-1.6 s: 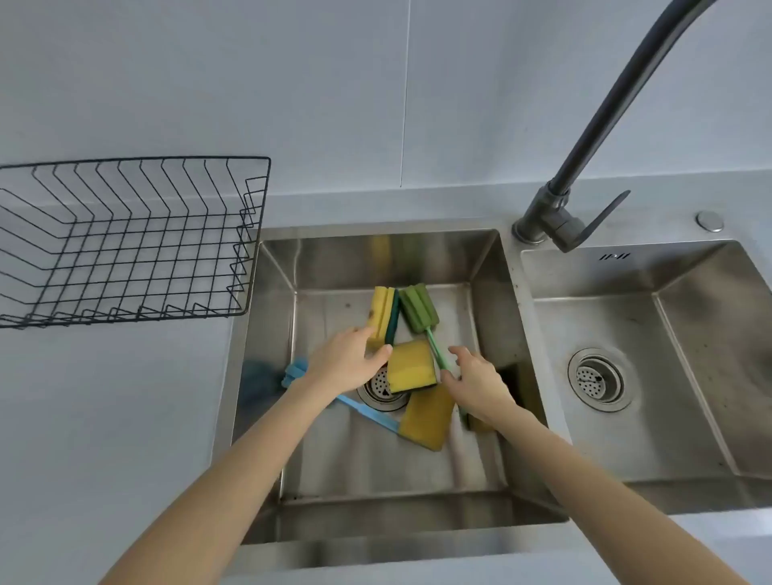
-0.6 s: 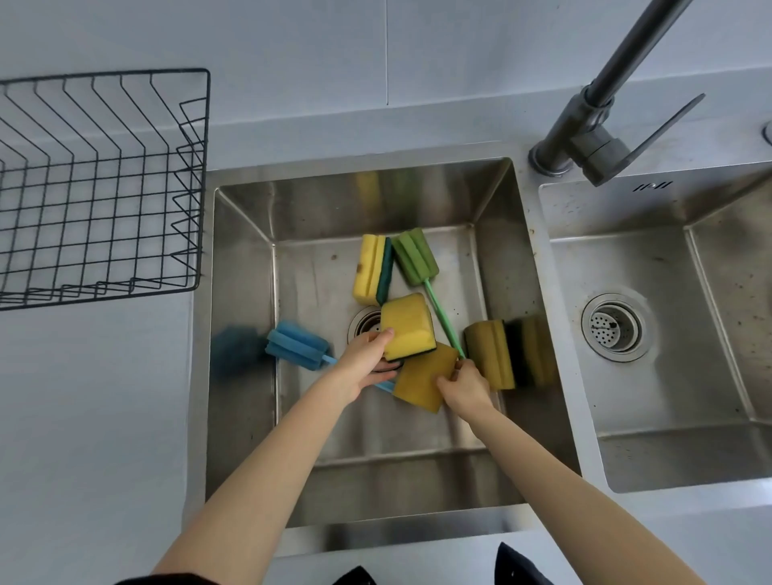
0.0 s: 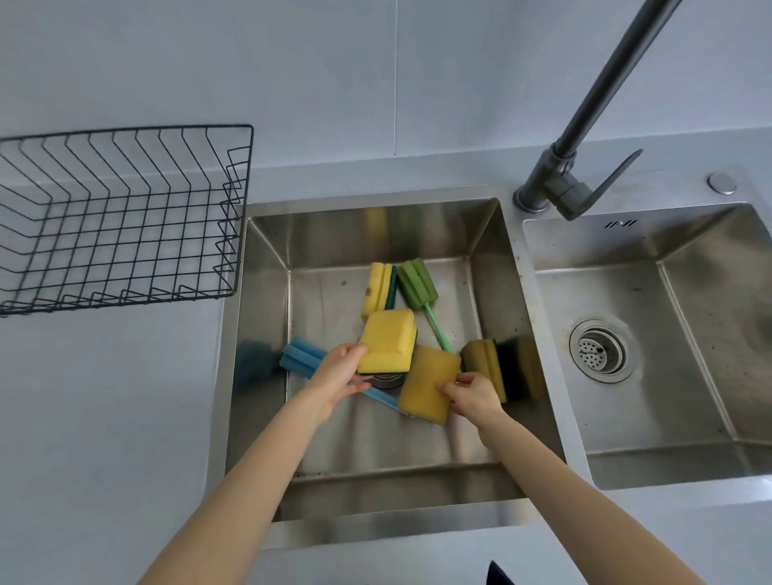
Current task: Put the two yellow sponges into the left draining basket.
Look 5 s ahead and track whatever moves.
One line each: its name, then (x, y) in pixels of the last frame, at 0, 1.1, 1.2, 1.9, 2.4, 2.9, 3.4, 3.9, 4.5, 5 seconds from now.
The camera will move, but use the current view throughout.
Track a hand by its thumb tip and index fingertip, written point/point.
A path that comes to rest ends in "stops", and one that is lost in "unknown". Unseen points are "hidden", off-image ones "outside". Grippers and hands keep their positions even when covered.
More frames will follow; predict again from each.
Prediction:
bright yellow sponge: (388, 341) (335, 301) (317, 283) (161, 205) (79, 188) (85, 200) (99, 196) (130, 203) (153, 199) (153, 199)
darker yellow sponge: (429, 384) (406, 307) (393, 286) (258, 208) (179, 153) (175, 189) (191, 201) (197, 200) stops
left hand: (365, 345)/(367, 346) (326, 321)/(308, 297) (308, 307)/(292, 282) (135, 224)/(127, 204) (55, 200)/(53, 197) (61, 211)/(59, 208) (74, 205)/(73, 204) (110, 206)/(104, 205) (163, 207)/(138, 177) (164, 210)/(140, 177)
right hand: (434, 381)/(456, 376) (416, 299)/(432, 281) (406, 281)/(421, 263) (265, 192)/(285, 183) (193, 141)/(208, 149) (199, 176)/(190, 172) (202, 181)/(197, 159) (210, 221)/(182, 174) (209, 217)/(180, 177) (201, 217)/(178, 176)

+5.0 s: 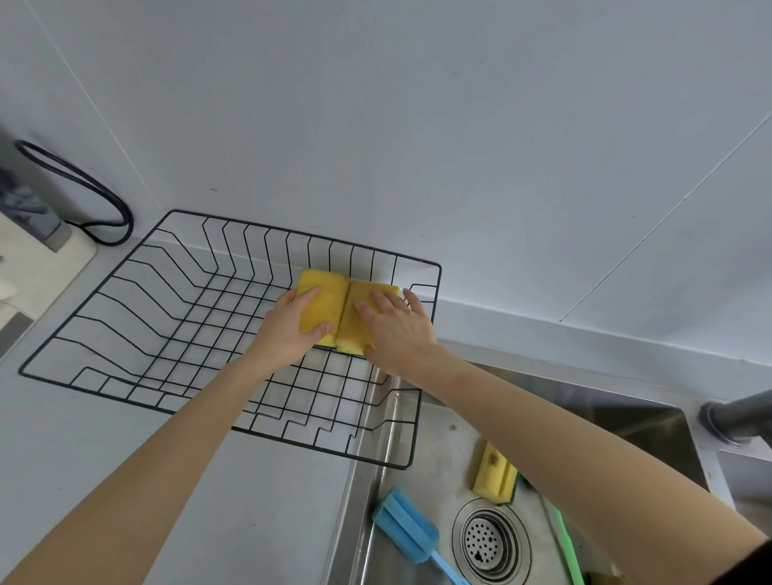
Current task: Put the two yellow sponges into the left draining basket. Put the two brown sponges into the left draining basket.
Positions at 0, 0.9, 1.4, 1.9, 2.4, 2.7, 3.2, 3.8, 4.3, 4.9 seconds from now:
yellow-brown sponge with dark spot: (496, 474) (496, 474) (496, 474) (496, 474) (503, 457) (498, 453) (500, 459) (499, 495) (509, 506) (519, 528)
dark brown sponge: (603, 579) (603, 579) (603, 579) (603, 579) outside outside outside (581, 580) (559, 545) (572, 549)
left hand: (331, 321)/(316, 281) (446, 358)/(430, 295) (555, 458)/(534, 381) (562, 516)/(538, 448) (532, 497)/(499, 448) (519, 479)/(489, 449) (533, 498)/(494, 479) (536, 539)/(480, 495) (560, 570)/(492, 501) outside/(508, 532)
right hand: (364, 340)/(354, 292) (512, 388)/(516, 321) (641, 504)/(643, 433) outside/(636, 542) outside/(629, 572) outside/(618, 575) outside/(612, 571) outside/(627, 535) (634, 570)/(653, 533) outside/(652, 573)

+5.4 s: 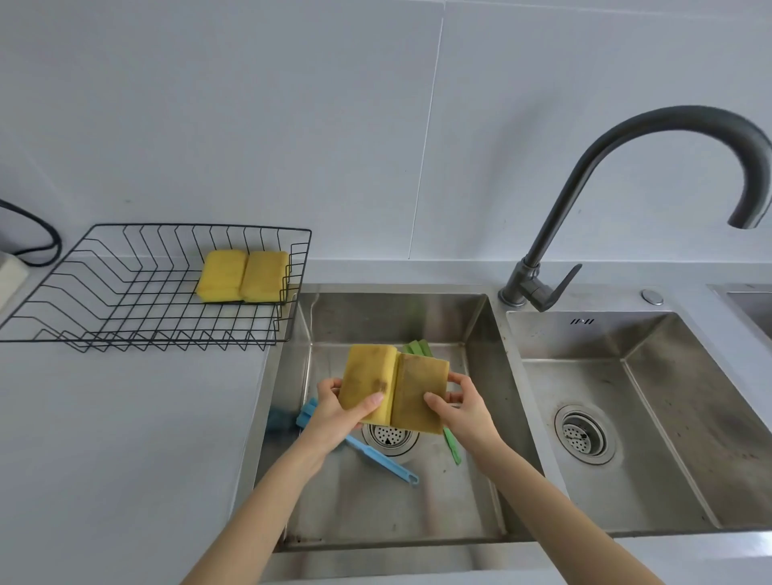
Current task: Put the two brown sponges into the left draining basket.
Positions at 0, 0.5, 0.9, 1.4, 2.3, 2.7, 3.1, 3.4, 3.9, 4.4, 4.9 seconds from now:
yellow-brown sponge with dark spot: (368, 382) (348, 351) (310, 337) (214, 302) (93, 260) (96, 269) (99, 267) (108, 268) (127, 269) (144, 276) (147, 277)
dark brown sponge: (419, 392) (401, 360) (371, 345) (297, 305) (162, 246) (167, 271) (162, 276) (169, 276) (177, 277) (182, 276) (175, 272)
left hand: (383, 392)/(352, 378) (343, 359)/(331, 345) (305, 344)/(289, 329) (201, 302)/(198, 302) (71, 254)/(73, 262) (78, 264)/(80, 272) (81, 264)/(82, 271) (92, 263)/(90, 271) (114, 263)/(106, 273) (130, 268)/(120, 277) (138, 274)/(119, 280)
right hand: (422, 389)/(439, 373) (408, 357)/(423, 340) (381, 339)/(393, 325) (316, 299)/(329, 290) (183, 245)/(189, 252) (177, 264)/(195, 262) (163, 276)/(169, 250) (175, 302)/(153, 267) (189, 308)/(183, 269) (189, 314)/(196, 276) (173, 293)/(177, 255)

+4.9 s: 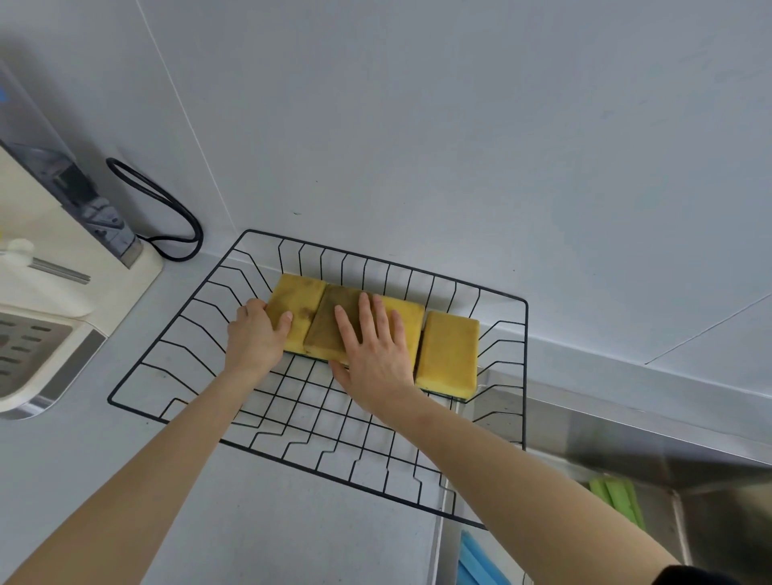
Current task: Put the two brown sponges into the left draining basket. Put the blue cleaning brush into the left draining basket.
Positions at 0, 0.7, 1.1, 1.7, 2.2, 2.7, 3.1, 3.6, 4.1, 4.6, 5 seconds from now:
blue cleaning brush: (479, 563) (479, 563) (479, 563) (479, 563) (479, 563) (469, 583) outside outside (597, 562) (657, 516) (586, 455)
left hand: (288, 312)/(262, 310) (328, 331)/(297, 298) (438, 381)/(410, 320) outside/(628, 489) outside/(567, 549) outside/(517, 564) outside/(510, 557) outside outside/(618, 582) outside/(703, 546) (589, 531)/(588, 451)
right hand: (328, 354)/(340, 298) (401, 387)/(404, 323) (515, 453)/(522, 368) outside/(670, 507) outside/(613, 583) outside outside outside outside outside outside

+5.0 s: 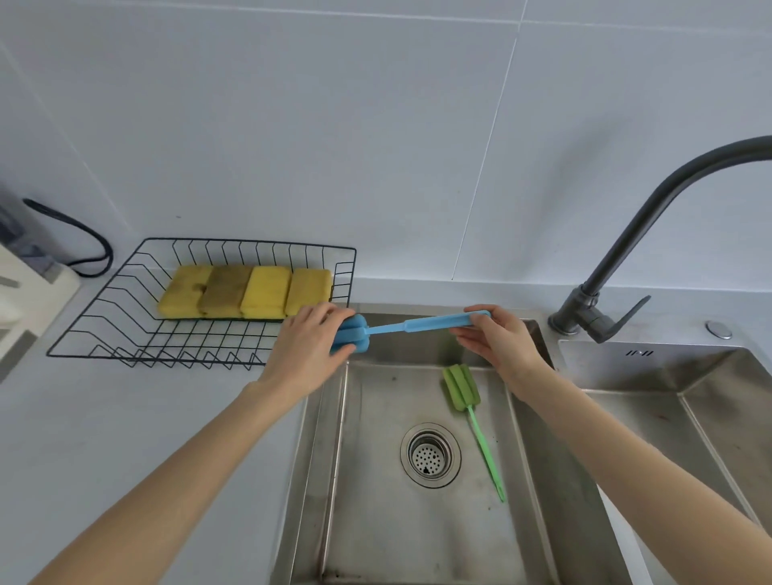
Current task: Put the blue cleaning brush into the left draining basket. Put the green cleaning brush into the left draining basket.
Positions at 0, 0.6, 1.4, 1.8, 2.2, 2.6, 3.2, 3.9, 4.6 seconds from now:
blue cleaning brush: (392, 328) (340, 304) stops
green cleaning brush: (475, 426) (475, 426) (475, 426) (475, 426) (475, 426) (475, 426) (475, 426) (471, 419) (470, 404)
left hand: (353, 338)/(352, 300) (307, 321)/(303, 299) (312, 327)/(302, 299) (323, 318)/(314, 293) (375, 329)/(372, 299) (430, 363)/(427, 321) (467, 405)/(467, 370) (460, 420)/(476, 384) (441, 401)/(450, 372)
right hand: (469, 311)/(461, 309) (400, 274)/(390, 272) (402, 274)/(399, 275) (424, 294)/(426, 286) (464, 325)/(468, 309) (494, 367)/(498, 346) (497, 429)/(500, 418) (492, 463)/(492, 458) (502, 417)/(497, 412)

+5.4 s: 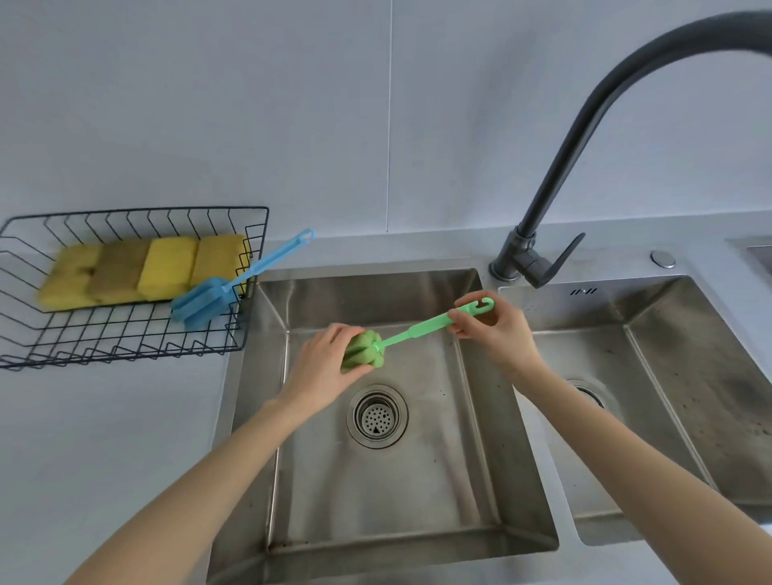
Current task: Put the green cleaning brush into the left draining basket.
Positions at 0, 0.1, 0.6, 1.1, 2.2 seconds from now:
green cleaning brush: (405, 335) (398, 333) (338, 299) (234, 289) (236, 313)
left hand: (372, 365)/(363, 329) (367, 364)/(359, 326) (297, 331)/(288, 286) (196, 315)/(185, 277) (202, 335)/(195, 305)
right hand: (451, 310)/(455, 307) (460, 296)/(459, 296) (425, 244)/(415, 246) (316, 249)/(309, 253) (295, 284)/(289, 282)

